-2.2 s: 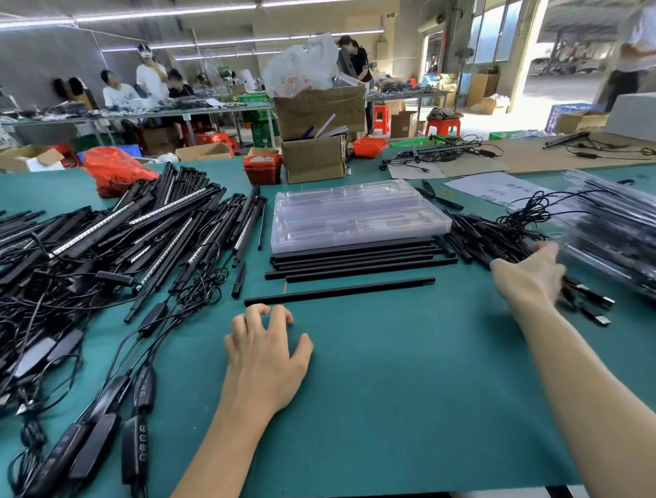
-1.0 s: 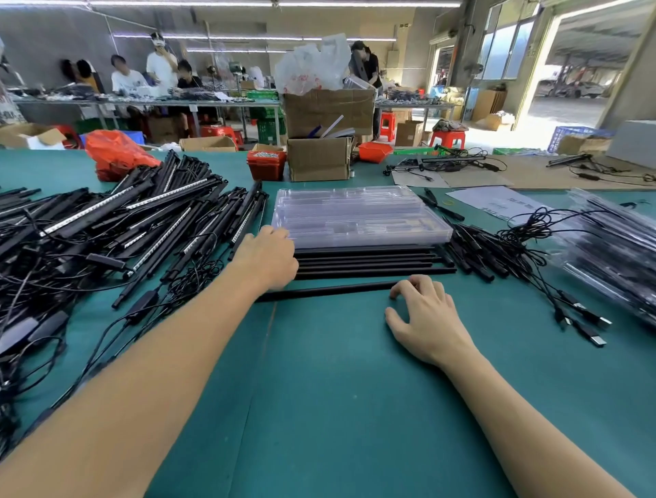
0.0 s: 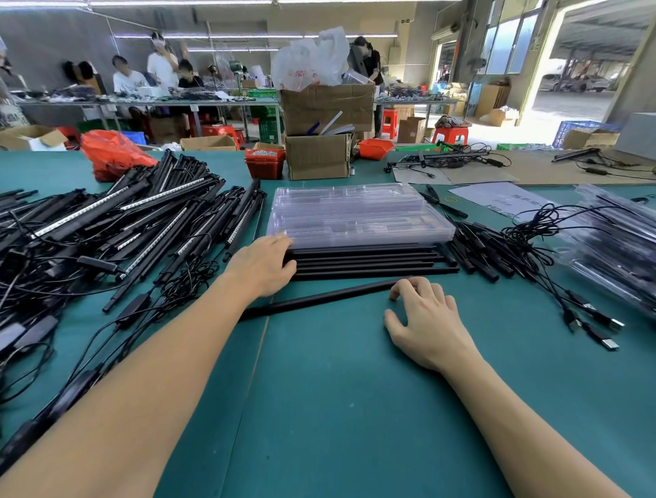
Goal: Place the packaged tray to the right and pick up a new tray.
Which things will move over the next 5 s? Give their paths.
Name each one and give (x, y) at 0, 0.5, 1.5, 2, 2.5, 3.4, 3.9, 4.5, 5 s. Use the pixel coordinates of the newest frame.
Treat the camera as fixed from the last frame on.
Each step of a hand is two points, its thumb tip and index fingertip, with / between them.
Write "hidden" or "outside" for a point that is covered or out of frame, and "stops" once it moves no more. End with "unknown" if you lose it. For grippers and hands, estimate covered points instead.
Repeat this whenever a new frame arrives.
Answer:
left hand: (294, 258)/(291, 236) (299, 262)/(289, 236) (283, 235)/(286, 234) (286, 236)/(287, 239) (294, 235)/(291, 239) (278, 232)/(285, 241) (283, 232)/(283, 234) (271, 210)/(294, 212) (267, 245)/(296, 237)

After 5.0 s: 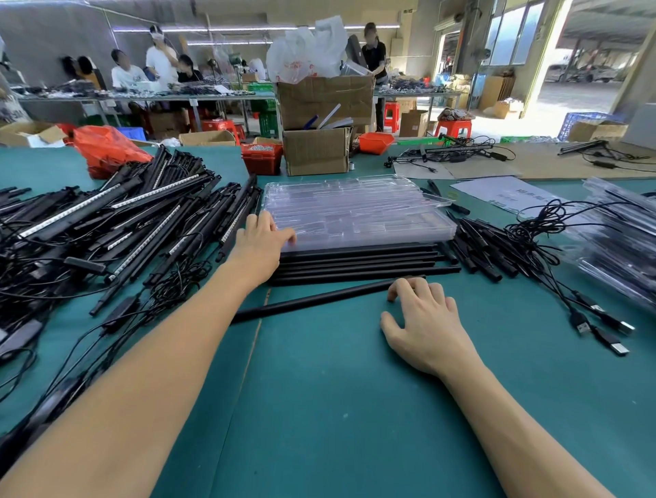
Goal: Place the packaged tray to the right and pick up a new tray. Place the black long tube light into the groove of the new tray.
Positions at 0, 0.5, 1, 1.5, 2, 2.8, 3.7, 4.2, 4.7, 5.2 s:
clear plastic clamshell tray: (357, 207) (354, 212) (353, 215) (381, 320) (365, 375) (345, 374) (357, 392) (348, 400) (357, 401) (359, 398)
long black tube: (326, 298) (326, 298) (326, 298) (326, 298) (326, 298) (326, 298) (326, 298) (359, 287) (362, 279) (380, 247)
left hand: (261, 245)/(292, 235) (255, 255)/(281, 246) (252, 225)/(283, 200) (198, 252)/(227, 271) (237, 276)/(225, 282) (234, 291)/(208, 306) (235, 257)/(239, 299) (239, 284)/(266, 286) (255, 271)/(254, 267) (266, 272)/(268, 270)
right hand: (384, 309)/(390, 299) (385, 309)/(390, 299) (386, 301)/(394, 296) (529, 278)/(475, 264) (476, 281)/(463, 269) (438, 293)/(454, 282) (448, 298)/(465, 277) (448, 302)/(453, 268) (468, 286)/(440, 291) (456, 285)/(469, 263)

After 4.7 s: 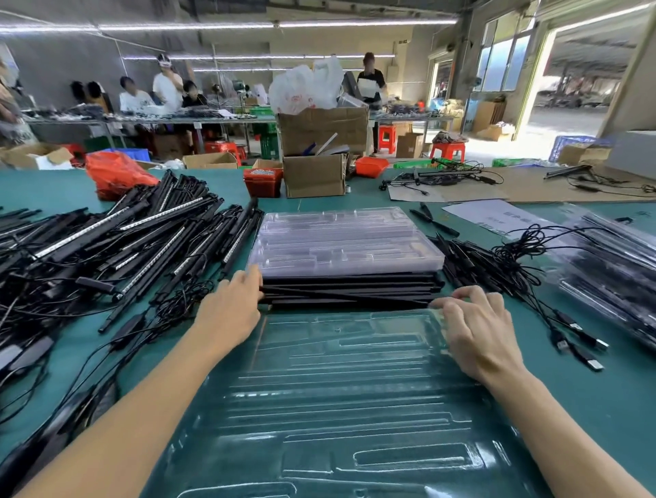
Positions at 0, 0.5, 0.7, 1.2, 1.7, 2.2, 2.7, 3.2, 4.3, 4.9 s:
clear plastic clamshell tray: (343, 406) (347, 407) (343, 407) (344, 407) (321, 417) stops
long black tube: (351, 298) (363, 270) (355, 318) (354, 389) (326, 399) stops
short black pointed stake: hidden hidden hidden hidden hidden hidden (468, 291) (386, 367) (387, 438) (387, 438)
left hand: (255, 289)/(254, 287) (266, 291)/(267, 290) (264, 334)/(265, 328) (272, 392)/(254, 377) (268, 386)/(270, 353) (271, 392)/(281, 358) (274, 398)/(282, 352) (274, 401)/(281, 351) (276, 403)/(280, 352) (207, 295)/(210, 290)
right hand: (452, 304)/(428, 309) (443, 303)/(456, 283) (442, 303)/(462, 277) (450, 286)/(457, 286) (451, 291)/(453, 291) (443, 292)/(450, 290) (467, 304)/(474, 307) (417, 359)/(406, 354) (381, 327)/(392, 334) (378, 324)/(391, 332)

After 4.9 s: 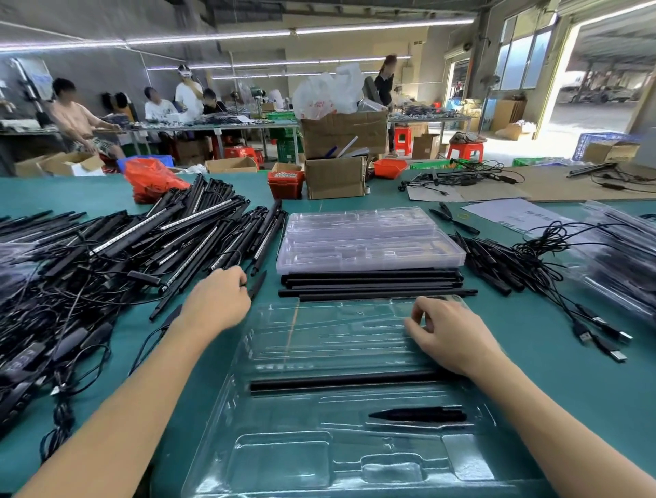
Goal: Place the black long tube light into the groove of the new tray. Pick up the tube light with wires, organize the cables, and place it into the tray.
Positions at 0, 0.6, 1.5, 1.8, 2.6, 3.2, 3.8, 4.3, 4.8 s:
black folding tube light with cable: (268, 238) (272, 234) (270, 237) (269, 235) (278, 128) (401, 164) (433, 245) (429, 246) (416, 243)
left hand: (244, 287)/(246, 283) (262, 262)/(258, 267) (257, 276)/(257, 273) (261, 267)/(251, 269) (276, 231)/(284, 225) (361, 293)/(373, 279) (282, 271)/(283, 267) (234, 286)/(244, 290) (200, 260)/(220, 245)
right hand: (404, 315)/(415, 322) (403, 316)/(418, 324) (402, 317)/(418, 325) (402, 318)/(418, 325) (398, 318)/(418, 325) (375, 254)/(369, 251) (388, 278)/(393, 286) (384, 284)/(386, 290) (379, 290)/(381, 292)

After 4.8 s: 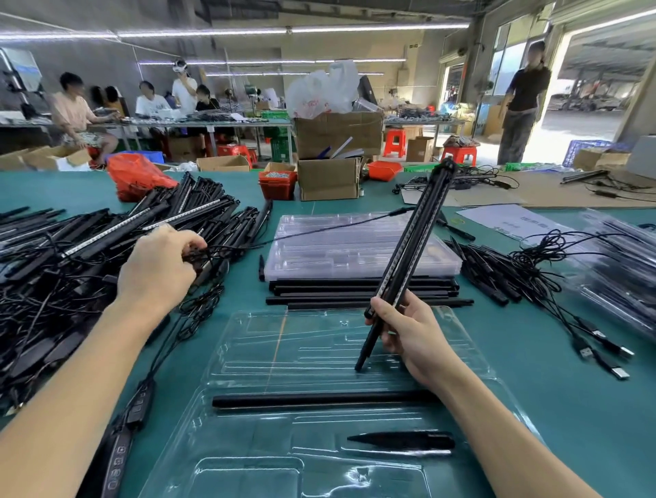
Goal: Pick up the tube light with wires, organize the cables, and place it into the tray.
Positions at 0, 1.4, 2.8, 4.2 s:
black folding tube light with cable: (412, 252) (432, 255) (432, 259) (422, 188)
left hand: (181, 266)/(204, 250) (180, 284)/(213, 266) (354, 287)/(360, 290) (330, 298)/(315, 322)
right hand: (372, 300)/(375, 302) (380, 291)/(384, 298) (378, 293)/(382, 298) (429, 253)/(423, 254)

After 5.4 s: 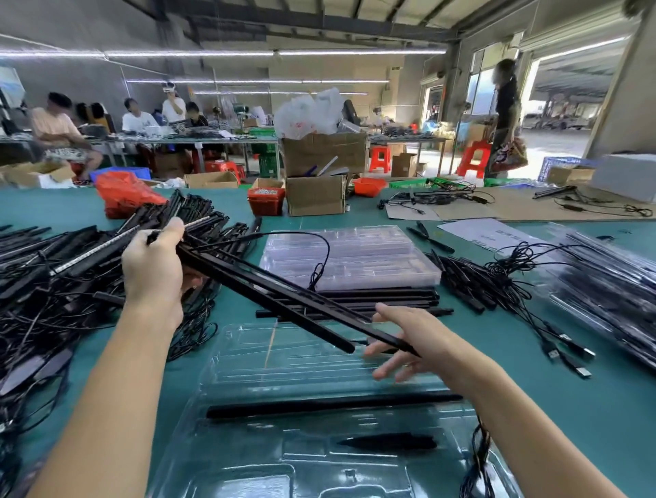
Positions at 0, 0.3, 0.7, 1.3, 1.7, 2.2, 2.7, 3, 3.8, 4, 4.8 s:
black folding tube light with cable: (282, 293) (287, 289) (313, 318) (327, 373) (311, 351) (315, 353) (309, 346) (318, 359) (343, 408) (348, 408) (349, 426)
left hand: (176, 214)/(178, 231) (174, 213)/(173, 223) (195, 271)/(193, 278) (222, 323)/(225, 334) (202, 315)/(205, 328) (231, 318)/(223, 325) (221, 321)/(222, 324) (223, 324)/(226, 331) (260, 396)/(241, 396) (284, 444)/(270, 423) (275, 432)/(276, 424)
right hand: (376, 305)/(371, 319) (382, 317)/(387, 333) (456, 226)/(486, 207) (541, 275)/(560, 281) (521, 292)/(509, 295) (426, 305)/(425, 306) (379, 311)/(366, 271) (363, 318)/(381, 325) (396, 288)/(407, 308) (390, 290)/(395, 294) (391, 294)/(390, 316)

